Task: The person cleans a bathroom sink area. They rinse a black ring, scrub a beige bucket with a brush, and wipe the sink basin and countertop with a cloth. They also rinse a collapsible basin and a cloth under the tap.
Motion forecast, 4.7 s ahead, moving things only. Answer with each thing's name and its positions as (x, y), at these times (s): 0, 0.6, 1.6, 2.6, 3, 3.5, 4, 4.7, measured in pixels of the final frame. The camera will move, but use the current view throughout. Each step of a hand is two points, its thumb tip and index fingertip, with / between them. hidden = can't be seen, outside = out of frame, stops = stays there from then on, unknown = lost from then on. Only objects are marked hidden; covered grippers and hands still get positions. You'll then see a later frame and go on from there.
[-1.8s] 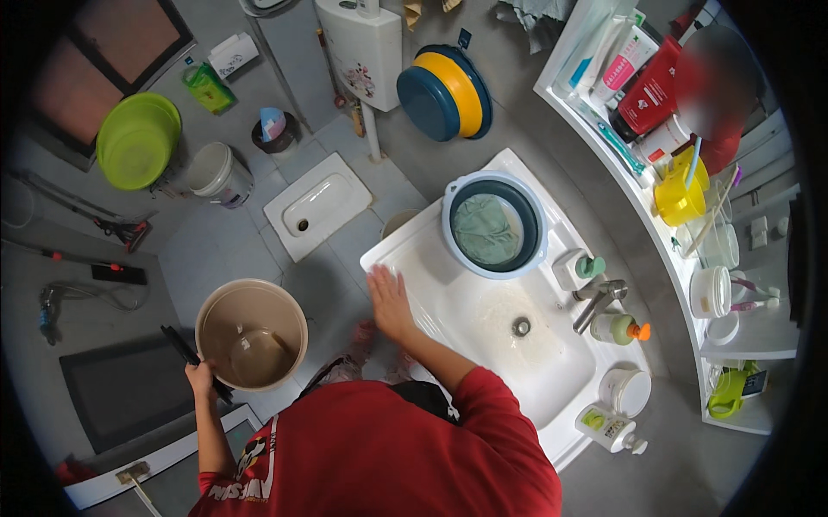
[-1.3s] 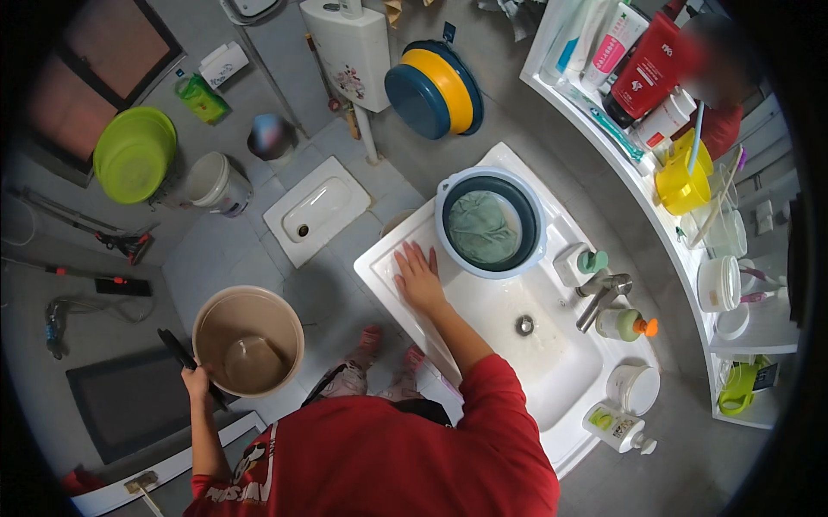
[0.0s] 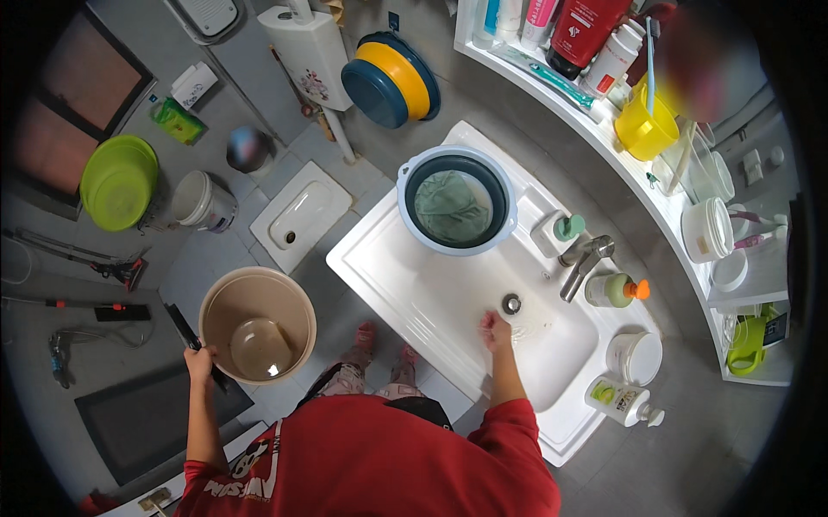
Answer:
beige plastic bucket: (257, 327) (267, 324) (267, 331) (284, 314) (241, 311) (215, 305) (451, 350) (527, 369)
black plastic ring: (195, 345) (202, 341) (194, 351) (178, 264) (152, 270) (125, 265) (140, 254) (430, 223)
left hand: (212, 349)/(211, 345) (221, 347)/(220, 343) (224, 358)/(222, 359) (195, 314)/(199, 295) (173, 306)/(171, 296) (155, 305)/(150, 292) (170, 309)/(192, 300) (540, 273)/(540, 268)
right hand: (493, 309)/(486, 313) (413, 301)/(396, 286) (433, 283)/(429, 273) (494, 337)/(492, 322) (486, 340)/(483, 341) (323, 357)/(338, 318) (549, 385)/(562, 346) (609, 341)/(609, 342)

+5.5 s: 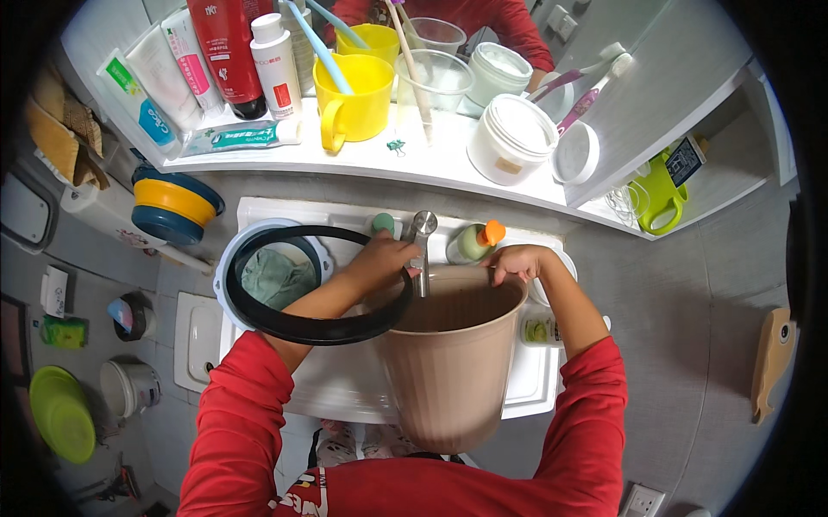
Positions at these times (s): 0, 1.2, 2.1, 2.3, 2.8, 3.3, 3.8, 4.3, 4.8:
beige plastic bucket: (449, 354) (448, 357) (485, 386) (457, 417) (221, 486) (151, 429) (135, 429) (134, 433) (145, 427)
black plastic ring: (318, 284) (312, 280) (217, 365) (204, 396) (124, 481) outside outside outside outside
left hand: (418, 275)/(410, 261) (405, 261)/(426, 252) (323, 325)/(318, 318) (317, 409)/(314, 384) (171, 501)/(163, 472) (117, 516)/(112, 505) outside (153, 516)/(150, 509) (137, 516)/(137, 509)
right hand: (494, 285)/(479, 272) (485, 284)/(470, 274) (535, 314)/(516, 295) (521, 357)/(489, 321) (282, 488)/(290, 434) (192, 431)/(176, 400) (169, 420)/(146, 391) (170, 420)/(152, 399) (187, 439)/(183, 422)

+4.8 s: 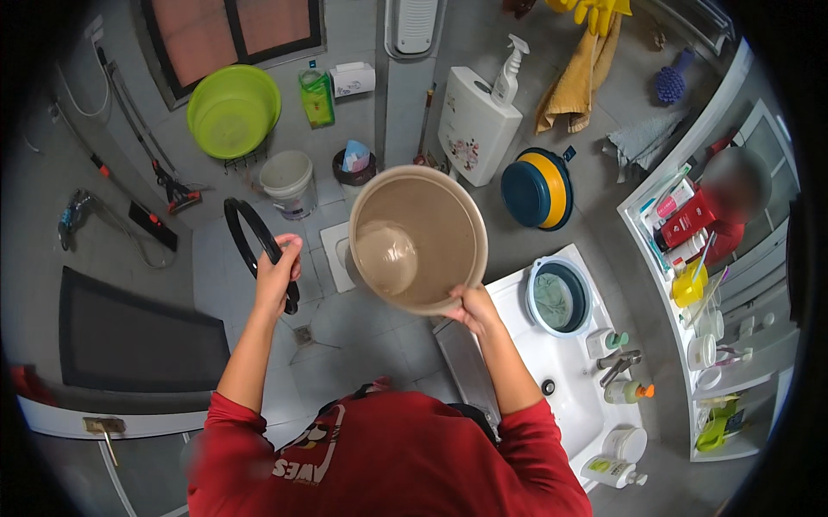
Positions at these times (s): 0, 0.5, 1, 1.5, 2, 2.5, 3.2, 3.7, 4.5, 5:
beige plastic bucket: (415, 240) (411, 249) (384, 279) (390, 251) (409, 229) (435, 245) (414, 237) (431, 231) (389, 270) (401, 251)
black plastic ring: (260, 253) (288, 204) (339, 163) (271, 182) (257, 193) (241, 212) (274, 206) (261, 219) (322, 173) (206, 201)
left hand: (298, 240)/(298, 238) (354, 223)/(344, 200) (350, 220)/(373, 204) (314, 173)/(316, 181) (286, 185)/(286, 193) (264, 201)/(266, 211) (310, 206)/(310, 205) (295, 216)/(295, 213) (322, 221)/(342, 192) (215, 185)/(233, 176)
right hand: (449, 290)/(445, 279) (453, 302)/(445, 293) (432, 295)/(429, 290) (438, 283)/(434, 283) (456, 271)/(445, 270) (474, 292)/(461, 289) (468, 266)/(471, 256) (481, 264)/(484, 245) (467, 254)/(461, 249) (463, 272)/(457, 257)

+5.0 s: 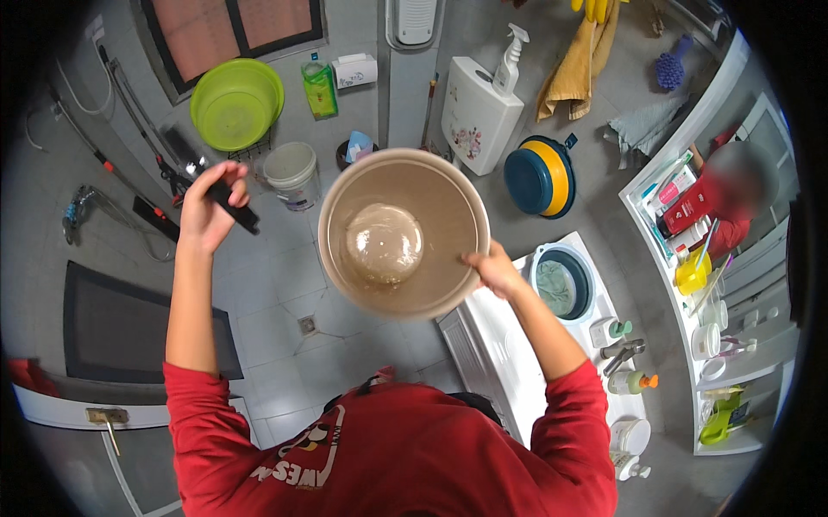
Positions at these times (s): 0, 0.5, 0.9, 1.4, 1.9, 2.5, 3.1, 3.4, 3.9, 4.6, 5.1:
beige plastic bucket: (404, 234) (415, 230) (400, 235) (402, 240) (410, 253) (408, 239) (437, 239) (456, 252) (502, 282) (517, 289) (512, 283)
black plastic ring: (211, 182) (215, 264) (232, 258) (278, 226) (235, 199) (221, 256) (272, 208) (341, 198) (436, 193) (414, 236) (409, 233)
left hand: (220, 167)/(238, 158) (248, 232)/(256, 232) (314, 239)/(311, 248) (342, 240)/(322, 239) (280, 188)/(256, 210) (253, 243)/(236, 262) (349, 234)/(342, 221) (402, 236)/(401, 198) (486, 263)/(507, 240) (466, 287)/(483, 260) (460, 282)/(468, 253)
right hand: (465, 255)/(459, 240) (458, 270)/(453, 261) (453, 280)/(444, 280) (462, 267)/(469, 257) (469, 285)/(460, 281) (464, 283)/(450, 279) (473, 287)/(465, 282) (479, 304)/(469, 300) (518, 342)/(513, 335) (495, 284)/(489, 277) (439, 280)/(433, 275)

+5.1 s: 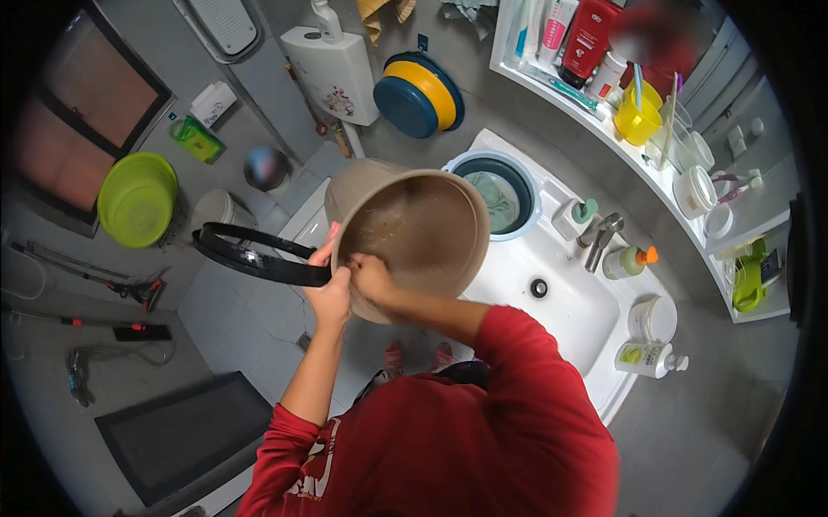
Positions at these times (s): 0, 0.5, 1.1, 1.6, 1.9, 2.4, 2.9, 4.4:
beige plastic bucket: (405, 238) (431, 224) (381, 192) (361, 205) (397, 214) (377, 269) (405, 271) (441, 275)
black plastic ring: (263, 255) (283, 207) (225, 198) (228, 233) (247, 223) (248, 193) (298, 155) (348, 150)
left hand: (344, 268)/(336, 235) (368, 234)/(369, 197) (227, 193)/(250, 213) (284, 208)/(264, 210) (340, 222)/(320, 213) (312, 245)/(323, 211) (366, 217)/(384, 193) (395, 206)/(416, 185)
right hand: (351, 262)/(348, 258) (388, 281)/(391, 274) (422, 276)/(418, 271) (406, 271)/(408, 268) (349, 272)/(356, 267) (370, 235)/(369, 234) (361, 292)/(358, 285) (430, 287)/(427, 283)

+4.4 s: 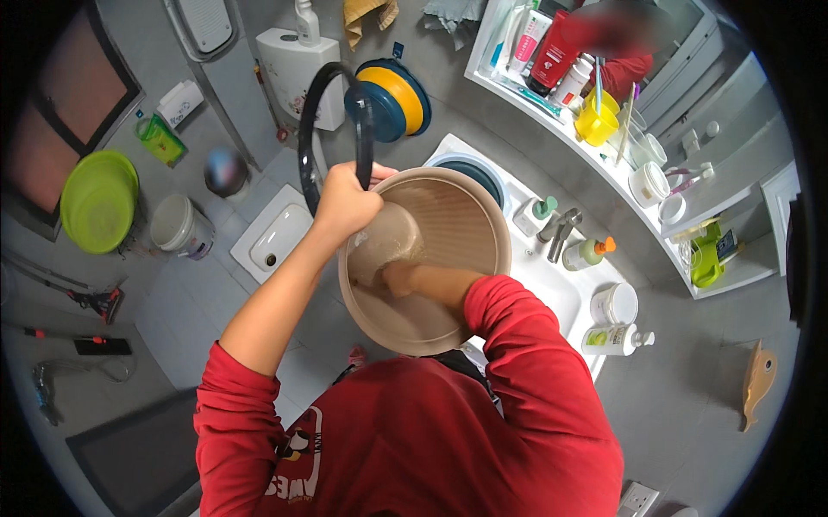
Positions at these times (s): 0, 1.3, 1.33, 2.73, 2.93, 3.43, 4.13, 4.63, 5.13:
beige plastic bucket: (422, 260) (437, 270) (436, 268) (434, 260) (455, 274) (476, 259) (530, 253) (549, 287) (567, 316)
black plastic ring: (335, 145) (371, 147) (369, 147) (216, 283) (223, 297) (233, 296) (333, 308) (379, 283) (441, 275)
left hand: (378, 198)/(397, 178) (405, 193)/(423, 184) (403, 192)/(421, 182) (208, 266)/(218, 262) (216, 278)/(226, 275) (225, 284)/(234, 278) (373, 313)/(381, 306) (429, 307)/(433, 302) (497, 326)/(500, 323)
right hand: (397, 286)/(393, 282) (459, 259)/(460, 241) (460, 264)/(462, 247) (516, 270)/(510, 268) (535, 285)/(526, 281) (551, 295)/(539, 285) (544, 314)/(538, 303) (544, 341)/(537, 330) (518, 330)/(510, 318)

